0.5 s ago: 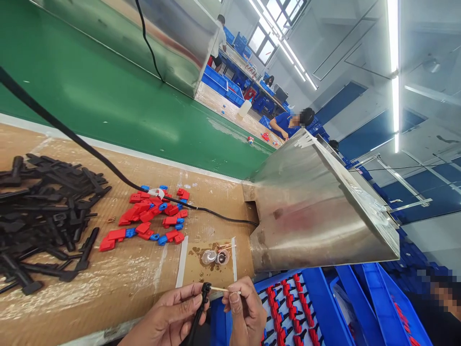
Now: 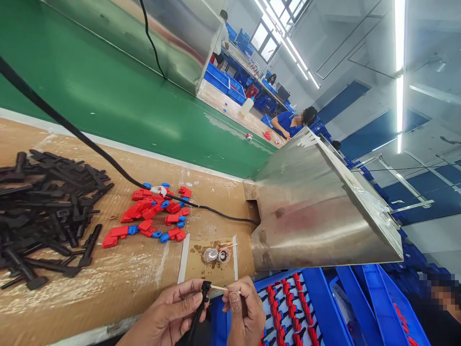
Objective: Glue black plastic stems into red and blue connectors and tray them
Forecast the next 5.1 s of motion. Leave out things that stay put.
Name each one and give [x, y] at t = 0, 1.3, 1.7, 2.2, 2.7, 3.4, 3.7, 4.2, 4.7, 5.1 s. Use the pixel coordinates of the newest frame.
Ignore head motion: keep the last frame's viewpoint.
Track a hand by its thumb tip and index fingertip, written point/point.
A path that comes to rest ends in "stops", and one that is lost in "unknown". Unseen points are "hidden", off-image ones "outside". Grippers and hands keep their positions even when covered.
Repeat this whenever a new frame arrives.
black plastic stem: [200, 308] [195, 305] [192, 307] [190, 305] [189, 302] [185, 313] [185, 313] [185, 313] [182, 315] [178, 316]
wooden glue swab: [224, 289] [217, 290] [213, 294] [208, 296] [214, 290] [245, 282] [215, 301] [210, 300] [209, 293] [217, 291]
left hand: [207, 297]/[209, 285] [204, 294]/[203, 287] [201, 296]/[202, 288] [195, 292]/[196, 288] [195, 291]/[196, 281] [192, 308]/[198, 294] [193, 304]/[197, 293] [191, 302]/[196, 293] [189, 306]/[194, 301] [185, 310]/[189, 296]
right hand: [234, 291]/[221, 298] [229, 295]/[218, 299] [226, 301]/[214, 306] [222, 306]/[209, 308] [227, 294]/[216, 295] [254, 285]/[246, 283] [225, 304]/[213, 306] [219, 306]/[209, 305] [219, 291]/[210, 299] [230, 287]/[218, 297]

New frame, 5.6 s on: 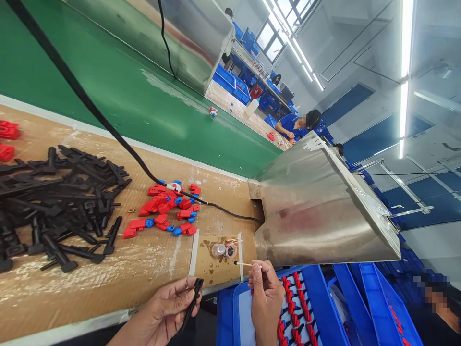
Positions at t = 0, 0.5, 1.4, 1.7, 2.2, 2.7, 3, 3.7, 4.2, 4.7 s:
black plastic stem: [191, 303] [189, 299] [199, 293] [208, 290] [212, 289] [214, 292] [213, 293] [209, 291] [205, 291] [202, 294]
wooden glue swab: [247, 264] [241, 256] [242, 252] [242, 251] [249, 256] [236, 275] [234, 274] [229, 273] [225, 274] [247, 255]
left hand: [200, 293]/[202, 284] [199, 291]/[197, 282] [207, 284]/[206, 274] [218, 279]/[215, 271] [221, 277]/[217, 271] [221, 282]/[219, 274] [221, 283]/[220, 276] [216, 281]/[215, 277] [215, 281]/[213, 275] [213, 284]/[209, 275]
right hand: [257, 264]/[247, 270] [249, 258]/[242, 260] [248, 255]/[241, 257] [250, 249]/[243, 257] [256, 251]/[249, 256] [246, 275]/[235, 277] [243, 274]/[233, 276] [239, 271]/[231, 280] [234, 274]/[226, 279] [255, 256]/[247, 258]

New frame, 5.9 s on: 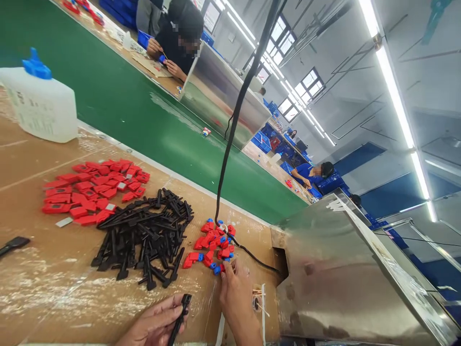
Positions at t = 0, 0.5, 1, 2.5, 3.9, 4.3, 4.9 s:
black plastic stem: hidden hidden [187, 321] hidden [200, 336] [198, 335] [192, 335]
red and blue connector: [223, 267] [218, 282] [220, 285] [229, 310] [214, 319] [209, 318] [205, 316]
right hand: [226, 275]/[219, 265] [221, 292]/[216, 277] [212, 293]/[214, 291] [233, 318]/[218, 318] [219, 321]/[207, 303] [213, 320]/[205, 301] [205, 327]/[198, 303]

